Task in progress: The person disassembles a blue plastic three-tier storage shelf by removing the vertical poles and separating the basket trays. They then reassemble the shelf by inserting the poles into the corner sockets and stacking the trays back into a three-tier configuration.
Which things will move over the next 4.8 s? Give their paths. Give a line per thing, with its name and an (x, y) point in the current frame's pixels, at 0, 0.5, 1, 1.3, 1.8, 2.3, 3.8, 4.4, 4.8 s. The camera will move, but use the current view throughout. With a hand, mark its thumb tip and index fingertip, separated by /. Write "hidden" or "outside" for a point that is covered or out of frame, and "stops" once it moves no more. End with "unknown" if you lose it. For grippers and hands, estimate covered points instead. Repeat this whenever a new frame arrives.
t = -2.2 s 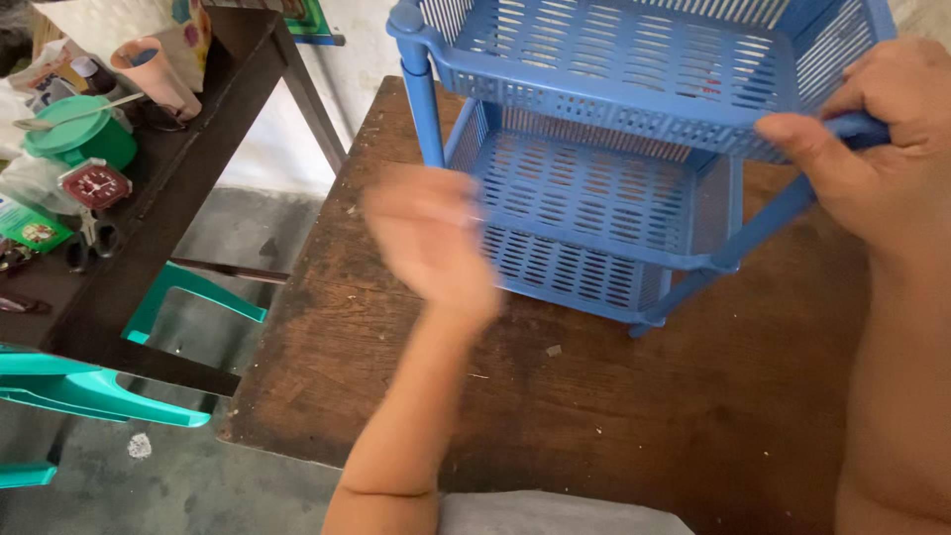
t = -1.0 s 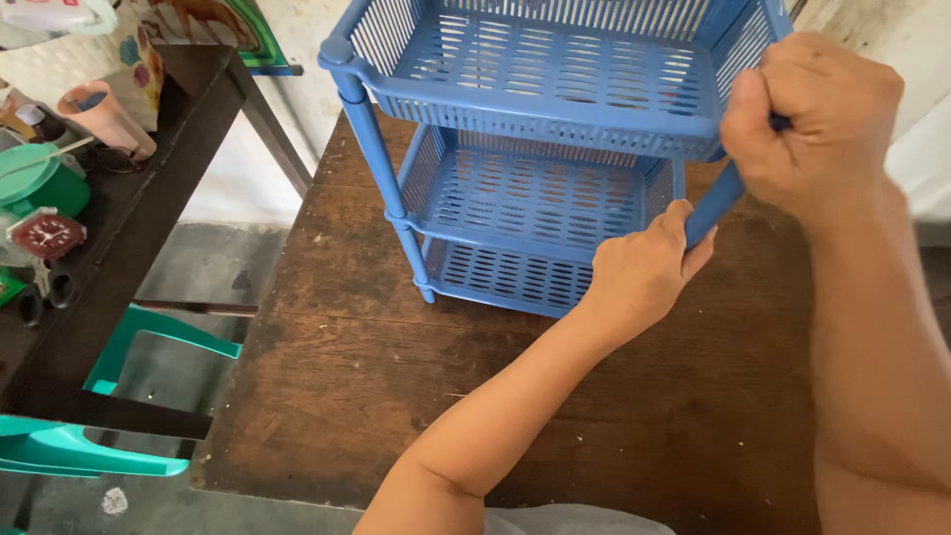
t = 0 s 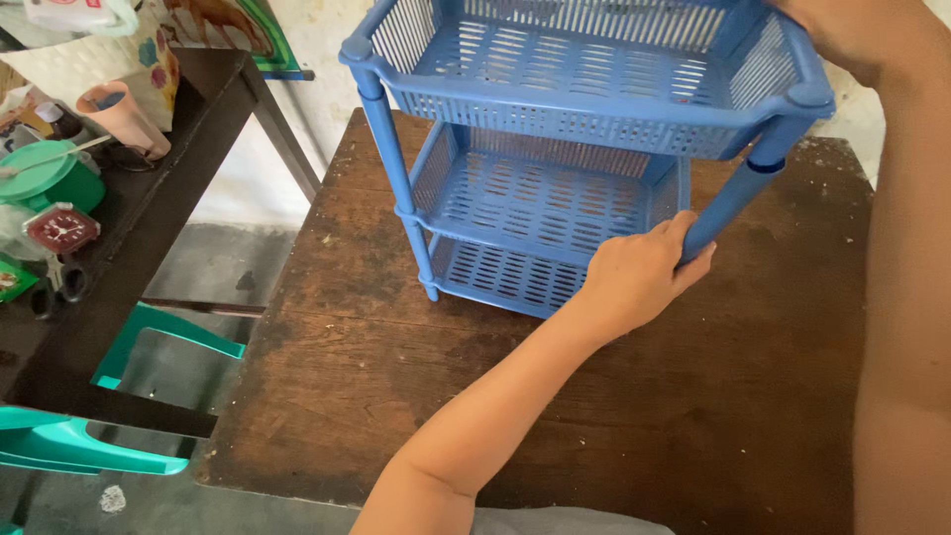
blue plastic basket tray: (580, 67) (667, 75) (655, 68) (578, 64) (778, 152) (871, 192) (783, 259) stops
blue plastic basket tray: (547, 196) (606, 210) (597, 220) (607, 205) (619, 200) (557, 205) (506, 202) stops
blue plastic basket tray: (508, 276) (565, 289) (607, 282) (605, 281) (620, 284) (540, 294) (473, 293) stops
blue plastic pole: hidden hidden (775, 141) (795, 104) (805, 145) (754, 184) (680, 213) (670, 215) (688, 222)
blue plastic pole: (389, 152) hidden hidden hidden (680, 62) (679, 77) (644, 83) stops
blue plastic pole: hidden (717, 229) (562, 231) (565, 221) (570, 226) (416, 194) (345, 187) stops
blue plastic pole: (721, 211) (509, 161) (455, 110) (454, 111) (466, 110) (417, 83) (382, 80) stops
blue plastic pole: hidden (636, 312) hidden hidden hidden hidden (393, 290) stops
left hand: (714, 252)/(690, 229) (523, 214)/(520, 192) (599, 246)/(565, 220) (595, 245)/(564, 227) (593, 245)/(562, 231) (442, 207)/(428, 210) (647, 274)/(611, 270) stops
right hand: outside/(766, 6) (765, 174)/(797, 145) (531, 132)/(595, 143) (584, 53)/(636, 74) (785, 116)/(805, 143) (917, 250)/(911, 267) (651, 170)/(661, 188) (682, 143)/(689, 171) (681, 208)/(725, 183)

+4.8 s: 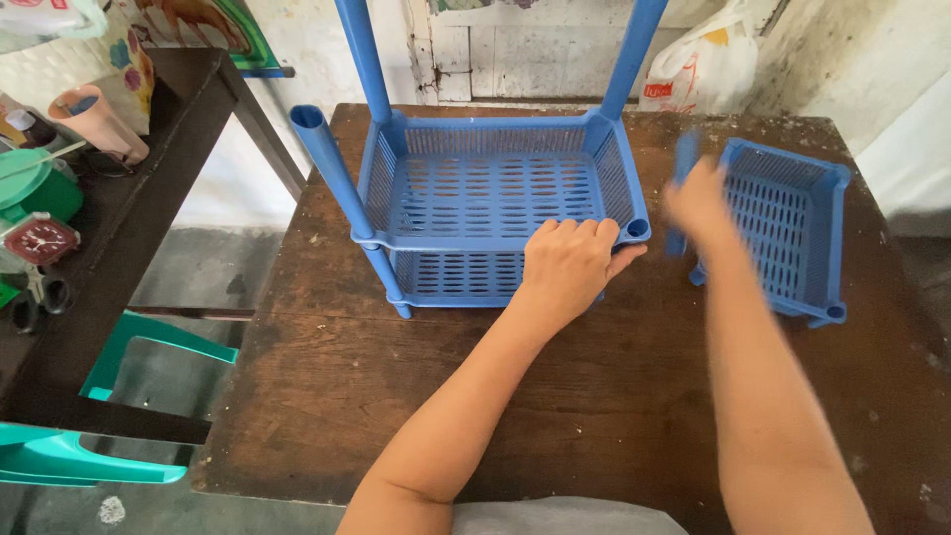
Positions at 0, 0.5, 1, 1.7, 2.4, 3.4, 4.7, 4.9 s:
blue plastic basket tray: (498, 186) (496, 185) (507, 206) (510, 202) (514, 207) (515, 204) (532, 196) (530, 198)
blue plastic basket tray: (468, 278) (468, 278) (464, 292) (459, 288) (459, 288) (492, 289) (481, 285) (485, 286)
blue plastic pole: (681, 193) (645, 285) stops
blue plastic pole: (633, 56) (633, 56) (657, 65) (654, 60) (674, 52) hidden hidden hidden
blue plastic pole: (334, 171) (334, 171) (335, 187) (335, 180) (335, 180) (335, 170) (352, 163) (343, 169)
left hand: (642, 248)/(602, 249) (641, 247)/(601, 249) (657, 290)/(611, 205) (623, 295)/(599, 230) (624, 301)/(599, 232) (402, 196)/(373, 179) (401, 220)/(387, 205) (402, 221)/(390, 208)
right hand: (669, 185)/(711, 159) (636, 214)/(667, 182) (619, 70)/(625, 95) (621, 64)/(630, 91) outside/(664, 26) (616, 71)/(640, 23) (297, 152)/(331, 180) (293, 151)/(321, 177)

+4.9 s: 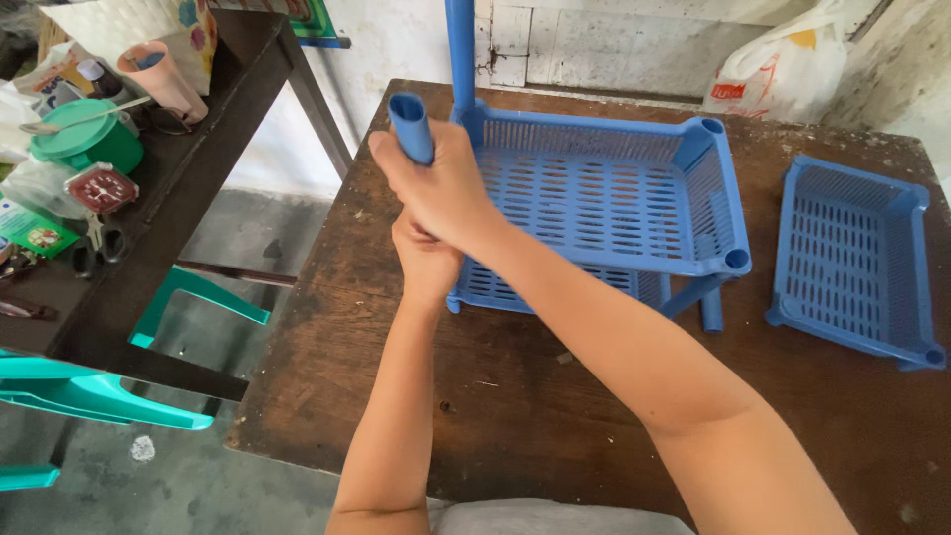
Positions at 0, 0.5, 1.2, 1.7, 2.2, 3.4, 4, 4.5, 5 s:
blue plastic basket tray: (590, 199) (599, 202) (582, 195) (610, 223) (630, 227) (600, 205) (557, 193) (557, 193) (551, 188)
blue plastic basket tray: (542, 288) (542, 288) (542, 288) (578, 313) (560, 311) (582, 305) (566, 288) stops
blue plastic pole: (419, 156) (489, 134) (709, 306) hidden hidden (766, 289) stops
blue plastic pole: (461, 52) (461, 52) (461, 52) (484, 62) (488, 53) (675, 50) (736, 333) hidden hidden
blue plastic pole: (687, 296) (687, 296) (687, 296) (714, 322) hidden (720, 310) (657, 297) (640, 299) (653, 300)
blue plastic pole: (448, 270) (448, 270) (448, 270) (468, 296) (472, 299) (460, 296) (434, 275) stops
left hand: (466, 212)/(455, 198) (466, 208)/(462, 197) (475, 126)/(414, 47) (496, 145)/(488, 112) (506, 137)/(499, 127) (485, 134)/(480, 118) (466, 103)/(439, 60) (668, 310)/(646, 256) (684, 299)/(677, 283)
right hand: (377, 134)/(400, 163) (502, 45)/(503, 69) (667, 252)/(664, 246) (725, 54)/(728, 46) (457, 29)/(474, 55) outside (724, 331)/(760, 293) (655, 266)/(670, 253) (658, 221)/(680, 253)

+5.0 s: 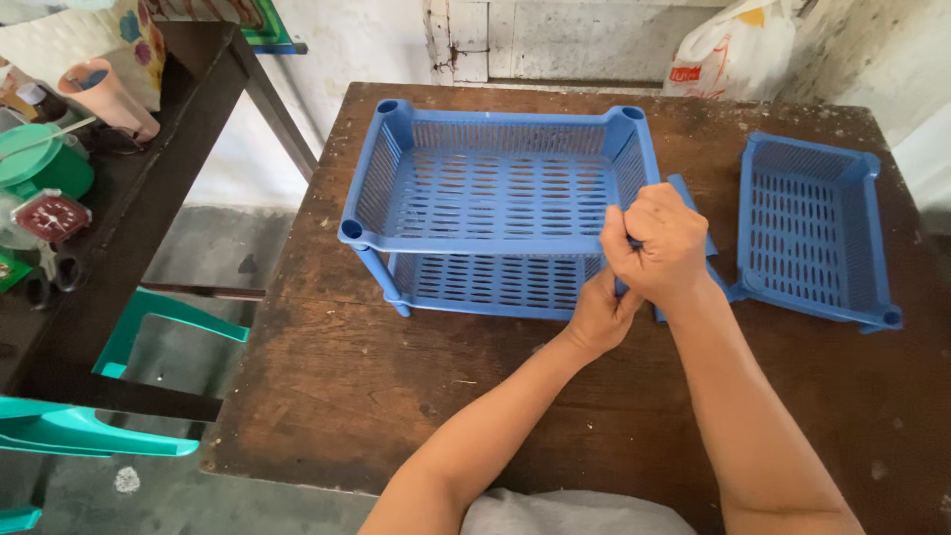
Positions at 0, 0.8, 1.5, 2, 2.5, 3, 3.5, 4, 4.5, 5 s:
blue plastic basket tray: (502, 183) (532, 187) (533, 183) (531, 178) (507, 172) (492, 173) (482, 177) (518, 148) (518, 160) (467, 149)
blue plastic basket tray: (490, 284) (490, 284) (490, 284) (465, 293) (485, 271) (451, 315) (465, 308) (485, 282) (468, 279) (478, 254)
blue plastic pole: (620, 285) (645, 278) (645, 278) (656, 266) (581, 303) (409, 306) (402, 302) (410, 264) (400, 247) hidden
blue plastic pole: (379, 273) (403, 285) (396, 270) (391, 262) (369, 193) hidden hidden hidden hidden (593, 211)
blue plastic pole: hidden hidden hidden hidden hidden (574, 305) (541, 318) (550, 308) (523, 311) (390, 276)
left hand: (647, 282)/(639, 266) (434, 280)/(374, 263) (437, 265)/(426, 254) (419, 250)/(409, 247) (398, 202)/(367, 192) (416, 317)/(392, 310) (567, 315)/(546, 289) (560, 313)/(553, 297) (543, 315)/(539, 303) (400, 274)/(406, 275)
right hand: (612, 208)/(635, 237) (422, 282)/(436, 204) (374, 247)/(384, 230) (451, 281)/(438, 201) (619, 275)/(620, 224) (461, 292)/(473, 227) (521, 299)/(543, 275) (514, 246)/(559, 248) (491, 308)/(502, 245) (612, 184)/(605, 159)

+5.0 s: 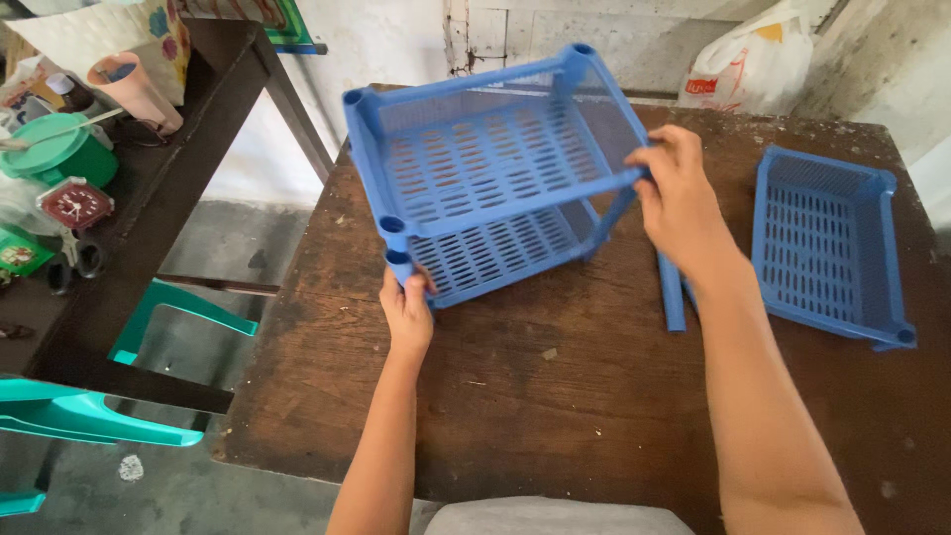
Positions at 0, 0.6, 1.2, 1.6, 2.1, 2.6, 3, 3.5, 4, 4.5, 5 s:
blue plastic basket tray: (490, 149) (500, 184) (531, 138) (747, 79) (621, 79) (660, 159) (683, 189) (695, 197) stops
blue plastic basket tray: (498, 253) (463, 283) (491, 261) (493, 256) (494, 248) (488, 253) (487, 258) (493, 260) (497, 266) (501, 270) (510, 247)
blue plastic pole: hidden hidden (423, 176) (415, 139) (415, 139) (415, 139) (406, 147) (406, 149) (418, 156) (418, 156) (533, 114)
blue plastic pole: (612, 215) hidden hidden (610, 196) (610, 196) (610, 196) (607, 193) (616, 178) (626, 195) (626, 195) (627, 270)
blue plastic pole: hidden (578, 330) (595, 310) (587, 310) (586, 306) (580, 314) (589, 310) (609, 303) (637, 315) (736, 348) (743, 368)
blue plastic pole: (404, 272) (359, 246) (358, 241) (353, 235) (353, 235) (353, 235) (350, 247) (362, 259) (369, 260) (369, 260) (421, 145)
left hand: (417, 270)/(422, 271) (599, 330)/(582, 297) (607, 315)/(594, 305) (604, 318)/(591, 306) (601, 320)/(592, 304) (594, 324)/(586, 311) (607, 318)/(593, 304) (590, 332)/(584, 313) (596, 334)/(582, 321) (594, 353)/(579, 330) (511, 367)/(521, 319)
right hand: (634, 188)/(629, 164) (573, 302)/(588, 287) (605, 228)/(644, 221) (771, 119)/(772, 144) (622, 129)/(636, 151) (623, 205)/(630, 202) (619, 216)/(639, 230) (576, 282)/(585, 300) (609, 277)/(619, 296) (715, 328)/(747, 326) (604, 285)/(612, 263)

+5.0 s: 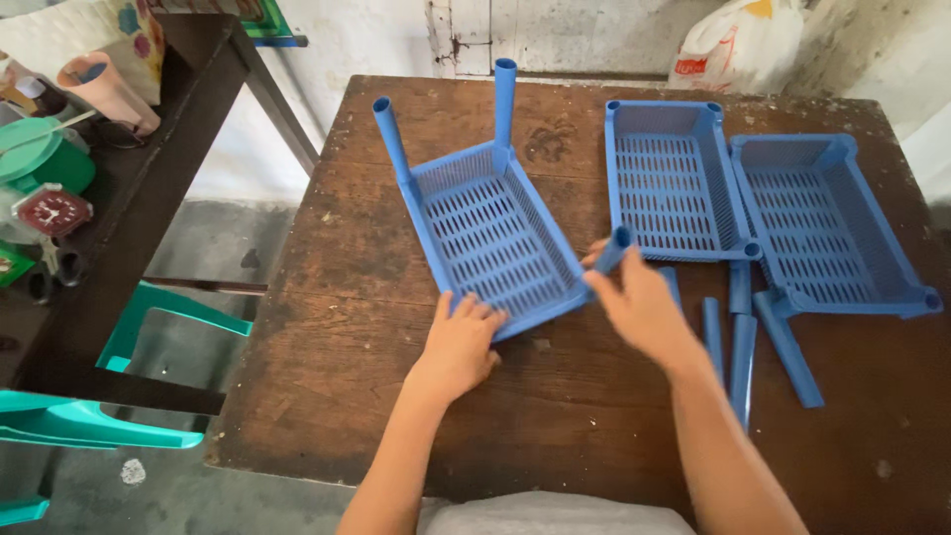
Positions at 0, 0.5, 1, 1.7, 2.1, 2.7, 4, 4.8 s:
blue plastic basket tray: (490, 241) (483, 265) (488, 265) (492, 260) (475, 246) (446, 259) (465, 283) (450, 286)
blue plastic pole: (504, 104) (540, 128) (540, 128) (540, 128) (584, 150) (574, 185) (690, 316) (671, 302)
blue plastic pole: (606, 259) (567, 317) (580, 314) (701, 233) (707, 335) (699, 313) stops
blue plastic pole: (392, 141) (421, 137) (421, 137) (421, 137) (472, 115) (484, 125) (575, 185) (578, 214)
left hand: (500, 361)/(508, 313) (563, 355)/(553, 313) (565, 355)/(556, 319) (564, 361)/(570, 303) (492, 362)/(515, 317) (536, 318)/(505, 252) (559, 356)/(552, 325) (584, 273)/(556, 219)
right hand: (588, 274)/(596, 252) (540, 305)/(549, 323) (550, 306)/(562, 324) (658, 243)/(691, 236) (689, 317)/(723, 299) (556, 208)/(567, 169) (673, 313)/(697, 304) (552, 193)/(557, 205)

